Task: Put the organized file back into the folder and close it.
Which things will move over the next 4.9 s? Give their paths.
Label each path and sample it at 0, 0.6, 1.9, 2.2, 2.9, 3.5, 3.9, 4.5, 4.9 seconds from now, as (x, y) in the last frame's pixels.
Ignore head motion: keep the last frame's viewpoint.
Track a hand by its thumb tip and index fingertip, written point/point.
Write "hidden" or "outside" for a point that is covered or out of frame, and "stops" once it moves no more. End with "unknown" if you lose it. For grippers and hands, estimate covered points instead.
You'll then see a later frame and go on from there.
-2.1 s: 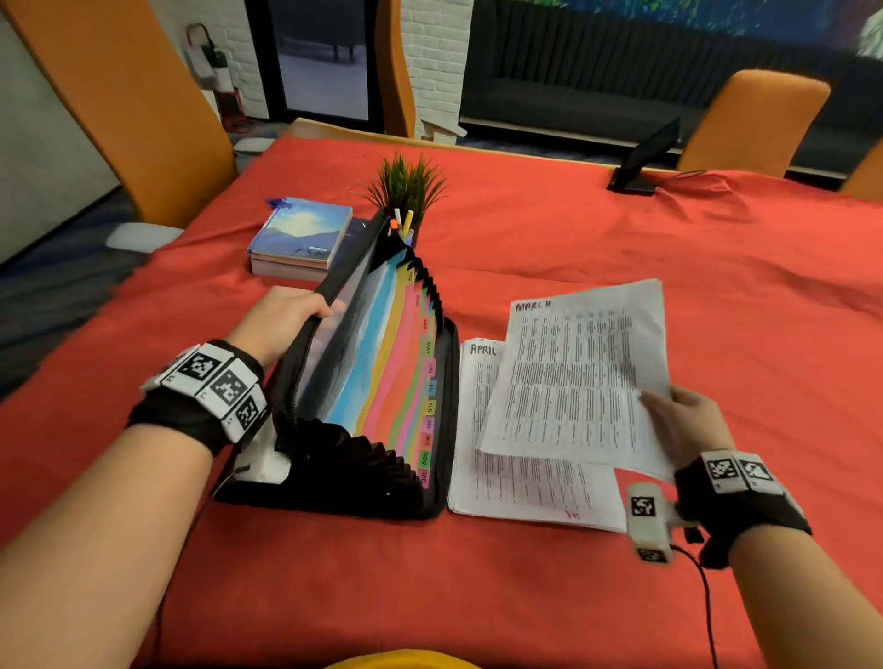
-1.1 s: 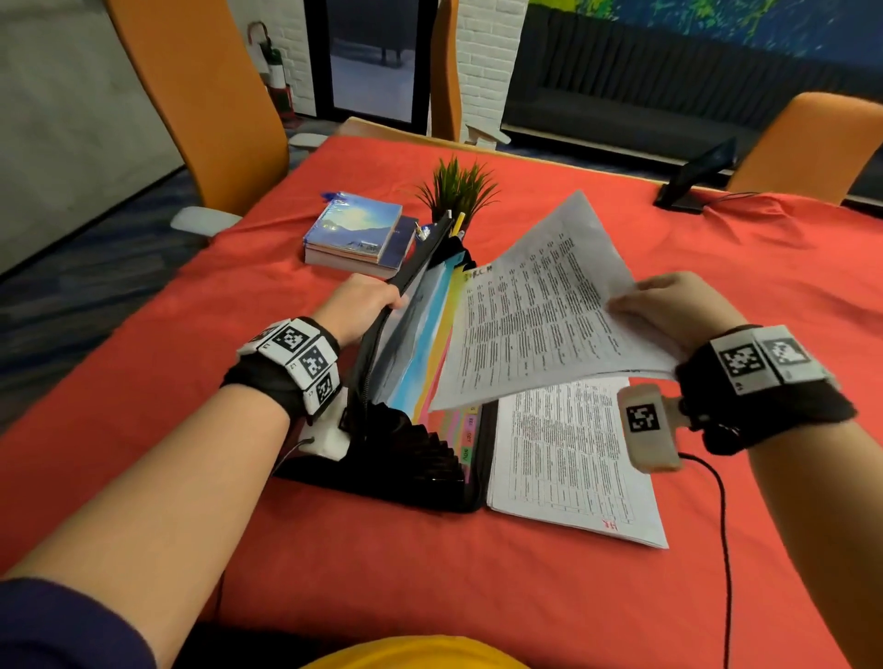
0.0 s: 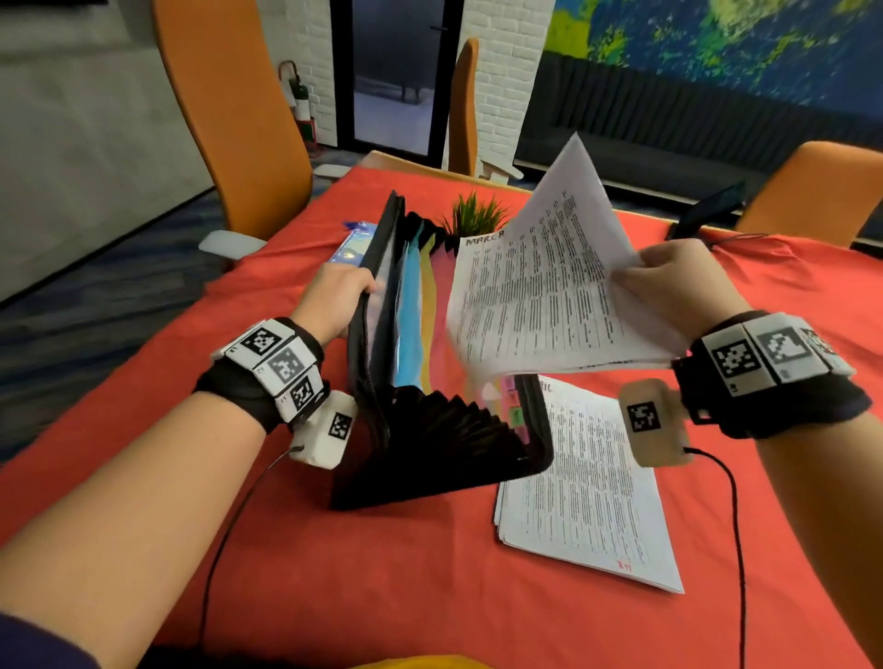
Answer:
black accordion file folder: (428, 372) (458, 368) (461, 373) (461, 374) (450, 370) (458, 369) (466, 370) (450, 366) (451, 368)
printed sheets marked March: (552, 283) (581, 208) (502, 225) (493, 231) (409, 334) hidden hidden hidden hidden
left hand: (379, 286)/(373, 297) (381, 288)/(405, 265) (393, 288)/(409, 266) (391, 301)/(444, 291) (409, 297)/(378, 331) (394, 315)/(453, 321) (438, 324)/(424, 336) (393, 320)/(416, 295) (394, 324)/(412, 305)
right hand: (624, 275)/(619, 291) (651, 165)/(659, 168) (543, 171)/(558, 164) (532, 178)/(546, 174) (455, 344)/(448, 330) (615, 512)/(656, 514) (657, 525)/(663, 527) (661, 534)/(663, 531) (645, 517)/(644, 514)

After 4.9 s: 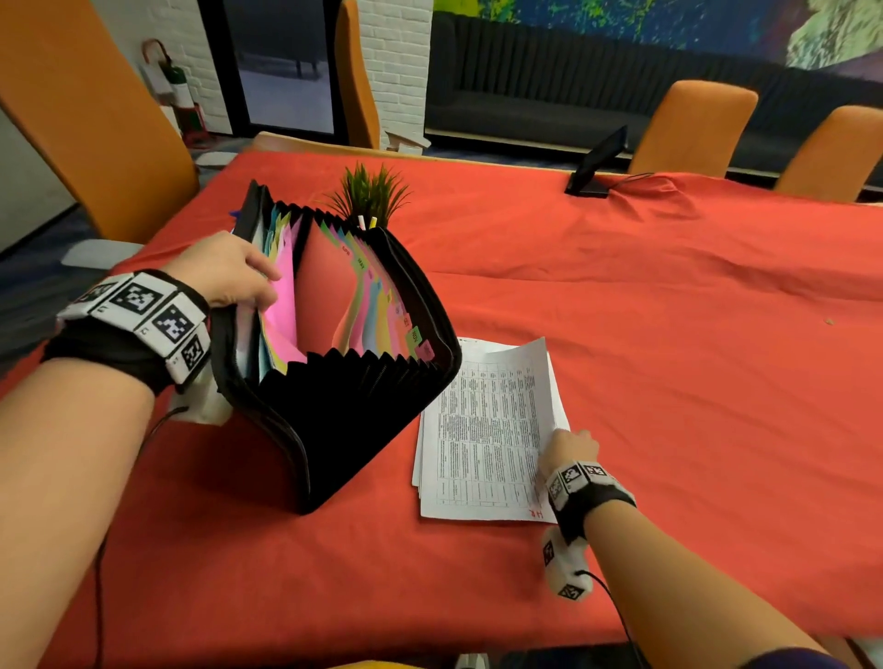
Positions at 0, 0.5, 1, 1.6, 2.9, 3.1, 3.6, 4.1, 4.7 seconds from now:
black accordion file folder: (338, 342) (333, 345) (336, 345) (326, 343) (350, 359) (348, 360) (344, 351) (348, 344) (320, 340)
printed sheets marked April: (487, 435) (489, 440) (488, 439) (535, 417) (364, 217) (371, 230) (318, 299) (318, 299) hidden
printed sheets marked May: hidden hidden hidden (458, 437) (458, 437) (458, 437) (458, 437) (458, 437) (483, 416)
left hand: (264, 307)/(283, 284) (260, 304)/(278, 283) (269, 306)/(284, 283) (250, 310)/(272, 284) (295, 305)/(291, 286) (293, 305)/(285, 288) (284, 303)/(281, 293) (276, 305)/(351, 309) (258, 313)/(254, 318)
right hand: (556, 448)/(557, 445) (550, 447)/(551, 448) (549, 449)/(553, 445) (573, 455)/(603, 418) (440, 202)/(432, 206) (439, 209)/(439, 218) (350, 309)/(357, 302) (514, 393)/(533, 401) (538, 458)/(576, 449)

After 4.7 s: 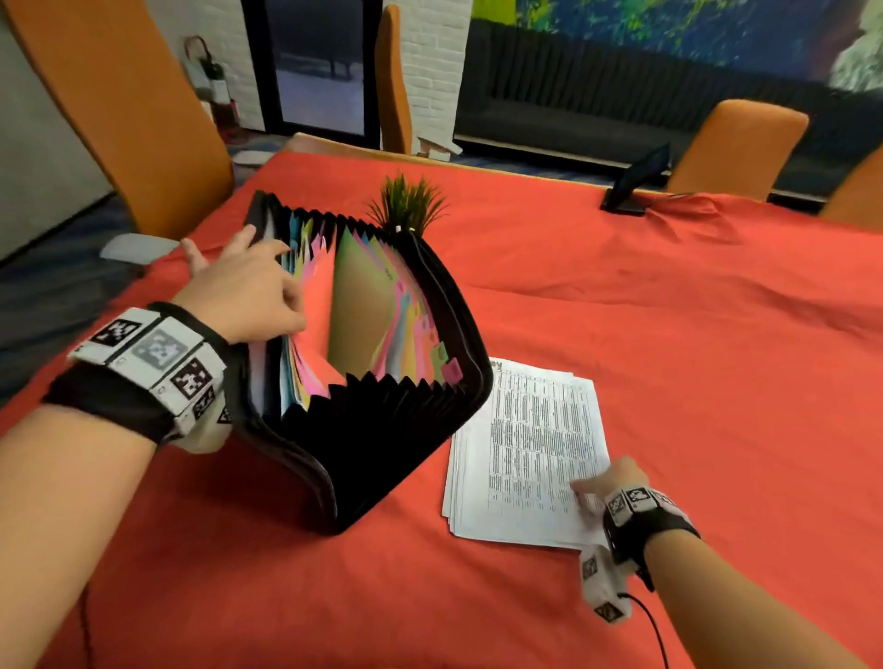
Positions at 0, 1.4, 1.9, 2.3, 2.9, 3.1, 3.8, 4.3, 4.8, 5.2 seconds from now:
black accordion file folder: (362, 361) (361, 361) (376, 359) (391, 364) (386, 370) (383, 364) (392, 362) (375, 360) (375, 364) (366, 362)
printed sheets marked May: (527, 452) (547, 451) (620, 268) (475, 178) (371, 287) (345, 307) hidden hidden hidden hidden
printed sheets marked June: hidden hidden (520, 465) (520, 465) (520, 465) (520, 465) (520, 465) (543, 451) (522, 461) (583, 472)
left hand: (301, 331)/(297, 336) (299, 320)/(303, 320) (308, 314)/(317, 315) (315, 309)/(322, 311) (321, 309)/(314, 300) (316, 314)/(316, 307) (332, 321)/(360, 338) (323, 315)/(317, 324) (303, 307)/(303, 310) (295, 311)/(297, 319)
right hand: (573, 493)/(612, 486) (609, 468)/(602, 439) (664, 307)/(677, 303) (546, 182)/(551, 165) (388, 265)/(411, 238) (390, 338)/(393, 325) (554, 477)/(604, 470) (616, 459)/(611, 463) (583, 472)/(579, 473) (614, 490)/(612, 479)

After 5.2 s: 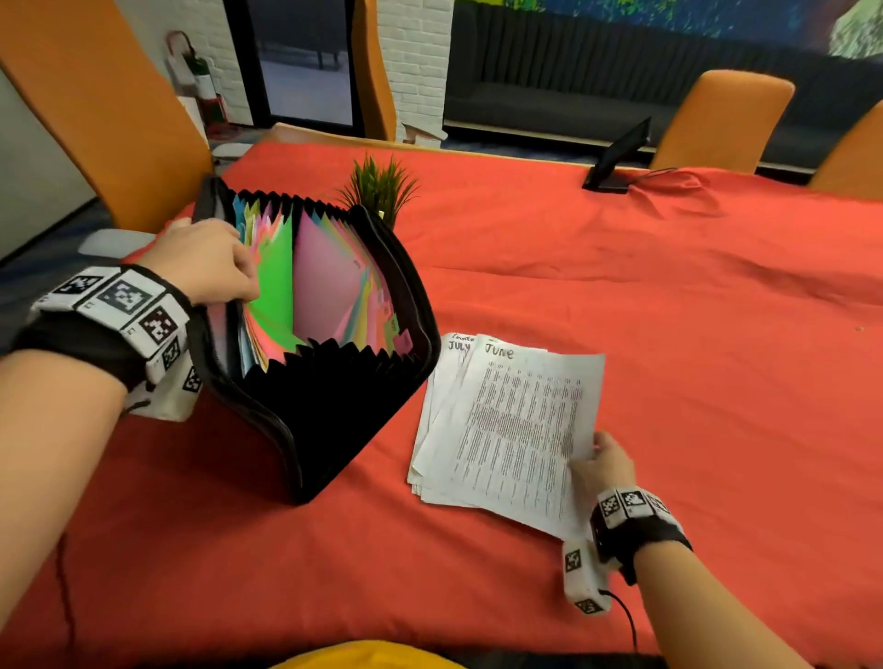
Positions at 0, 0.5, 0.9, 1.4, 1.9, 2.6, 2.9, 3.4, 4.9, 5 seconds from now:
black accordion file folder: (320, 339) (328, 341) (334, 342) (342, 352) (341, 351) (340, 364) (339, 361) (344, 363) (348, 351) (351, 350)
printed sheets marked June: (524, 435) (553, 428) (597, 311) (514, 122) (426, 209) (393, 251) (388, 233) (336, 250) hidden hidden
printed sheets marked July: (441, 407) (441, 407) (441, 407) (441, 407) (441, 407) (441, 407) (441, 407) (441, 407) (510, 434) (514, 432)
left hand: (246, 291)/(246, 298) (265, 292)/(266, 298) (265, 292)/(267, 297) (270, 299)/(275, 303) (261, 297)/(268, 303) (272, 298)/(268, 300) (273, 300)/(263, 306) (281, 299)/(265, 302) (324, 301)/(291, 315) (326, 295)/(284, 306)
right hand: (578, 460)/(577, 449) (596, 431)/(595, 431) (644, 333)/(641, 335) (593, 143)/(582, 148) (522, 215)/(527, 221) (491, 227)/(491, 235) (472, 200)/(475, 189) (395, 190)/(404, 201) (560, 434)/(576, 424) (574, 428)/(578, 422)

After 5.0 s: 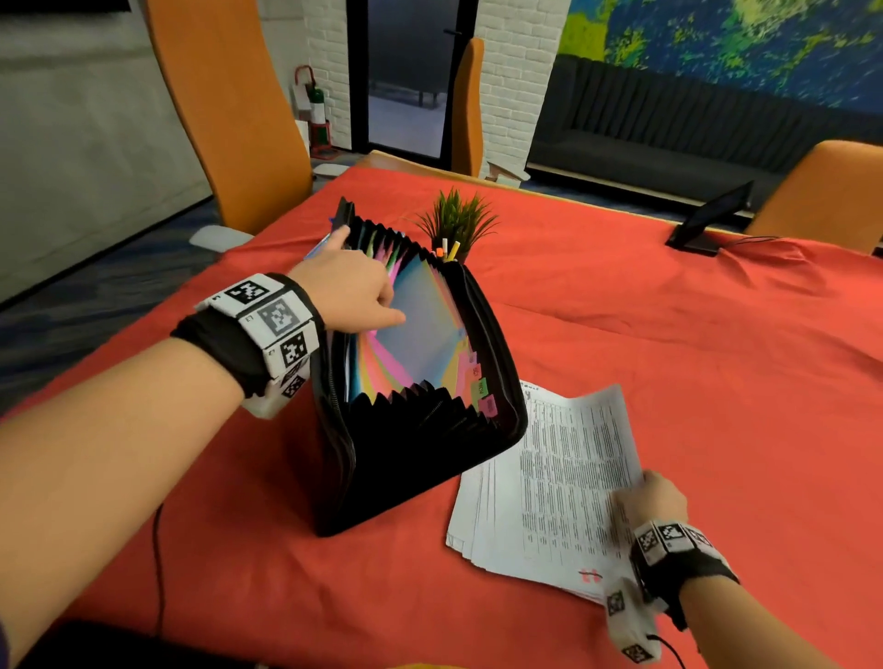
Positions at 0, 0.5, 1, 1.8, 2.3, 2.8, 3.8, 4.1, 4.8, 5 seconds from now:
black accordion file folder: (411, 372) (380, 363) (386, 364) (383, 365) (381, 363) (383, 365) (393, 376) (398, 372) stops
printed sheets marked July: (559, 490) (582, 489) (545, 507) (545, 499) (559, 492) (602, 476) (450, 275) (394, 317) hidden hidden
left hand: (397, 315)/(357, 320) (325, 317)/(339, 300) (331, 317)/(342, 300) (332, 316)/(339, 297) (329, 318)/(335, 298) (333, 317)/(339, 299) (349, 314)/(344, 301) (362, 319)/(356, 306) (350, 323)/(398, 342) (364, 319)/(349, 333)
right hand: (627, 500)/(633, 495) (659, 493)/(651, 495) (615, 514)/(619, 515) (616, 517)/(617, 517) (642, 508)/(637, 509) (680, 499)/(668, 486) (522, 237)/(512, 250) (413, 306)/(427, 323) (568, 504)/(622, 516) (577, 511)/(638, 506)

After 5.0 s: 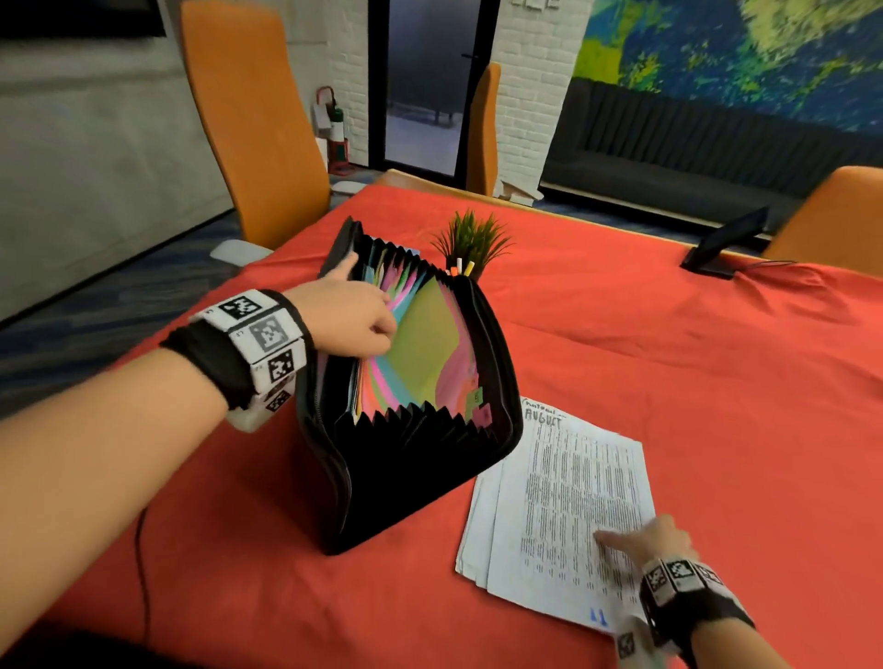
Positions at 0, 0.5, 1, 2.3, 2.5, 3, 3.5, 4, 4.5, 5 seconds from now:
black accordion file folder: (411, 389) (384, 381) (395, 384) (409, 387) (407, 391) (411, 392) (407, 382) (406, 392) (389, 380) (396, 381)
printed sheets marked August: (573, 513) (618, 535) (618, 548) (530, 243) (477, 284) (419, 315) (392, 363) hidden hidden hidden
printed sheets marked September: hidden (542, 511) (542, 511) (542, 511) (542, 511) (542, 511) (542, 511) (542, 511) (608, 506) (616, 547)
left hand: (381, 340)/(365, 353) (350, 339)/(330, 339) (357, 342)/(336, 339) (368, 335)/(372, 318) (369, 335)/(369, 319) (368, 332)/(364, 323) (364, 323)/(433, 314) (389, 348)/(393, 363) (347, 338)/(342, 343) (349, 335)/(354, 338)
right hand: (589, 539)/(652, 537) (660, 548)/(659, 535) (675, 559)/(669, 534) (597, 212)/(596, 205) (539, 248)/(530, 234) (446, 305)/(457, 302) (608, 439)/(606, 443) (594, 540)/(640, 532) (672, 532)/(671, 523) (677, 562)/(673, 561)

